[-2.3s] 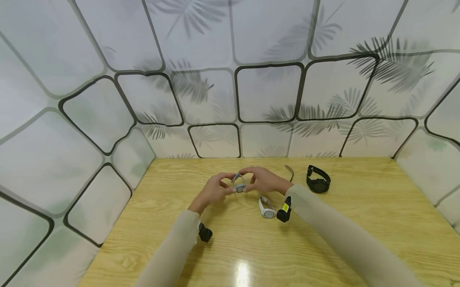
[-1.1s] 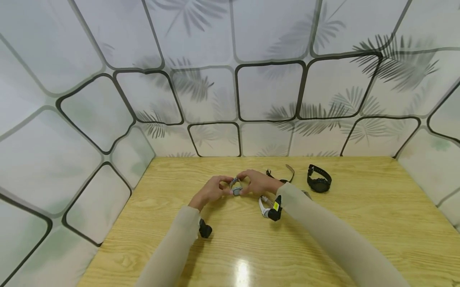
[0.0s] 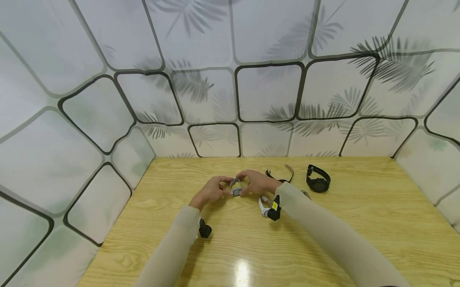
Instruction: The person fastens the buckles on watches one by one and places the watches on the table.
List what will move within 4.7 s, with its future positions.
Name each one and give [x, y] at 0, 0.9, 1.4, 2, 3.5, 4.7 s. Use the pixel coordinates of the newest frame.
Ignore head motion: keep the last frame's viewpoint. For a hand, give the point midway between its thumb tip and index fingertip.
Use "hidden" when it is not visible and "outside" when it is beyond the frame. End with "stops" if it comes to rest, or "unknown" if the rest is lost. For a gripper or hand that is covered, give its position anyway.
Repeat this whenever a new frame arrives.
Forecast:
left hand: [233, 186] [236, 173] [247, 166] [262, 165] [275, 174] [278, 179]
right hand: [237, 185] [249, 168] [270, 163] [286, 162] [288, 174] [286, 180]

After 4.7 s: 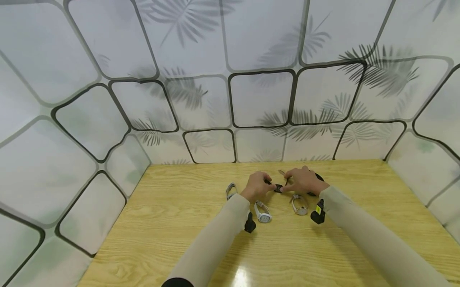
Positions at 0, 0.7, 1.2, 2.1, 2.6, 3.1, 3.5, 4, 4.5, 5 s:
left hand: [273, 183] [273, 184] [273, 180] [269, 176] [271, 176] [271, 179] [271, 180] [269, 178] stops
right hand: [281, 184] [283, 182] [283, 177] [281, 173] [280, 173] [284, 167] [283, 172] [282, 174] [280, 176] [281, 178]

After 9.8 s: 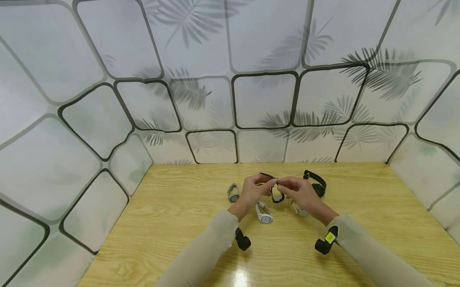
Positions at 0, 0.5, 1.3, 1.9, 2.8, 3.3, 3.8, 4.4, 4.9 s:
black watch with thin strap: [277, 191] [277, 190] [269, 183] [268, 185] [270, 189] [272, 189] [272, 189] stops
right hand: [276, 185] [277, 184] [272, 172] [269, 176] [275, 173] [277, 173] stops

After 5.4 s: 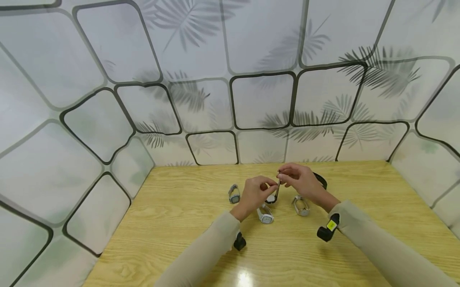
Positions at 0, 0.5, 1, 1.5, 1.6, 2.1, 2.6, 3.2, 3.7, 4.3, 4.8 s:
right hand: [278, 174] [280, 172] [280, 172] [279, 173] [279, 173] [278, 173] [277, 175] [279, 179] [273, 178] [277, 182] [279, 189]

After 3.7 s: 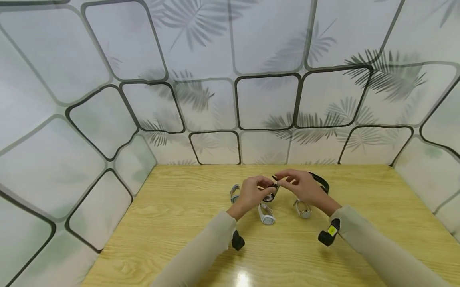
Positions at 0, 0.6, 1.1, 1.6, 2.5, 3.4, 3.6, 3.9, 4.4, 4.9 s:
right hand: [276, 179] [279, 183] [282, 191] [279, 192] [279, 189] stops

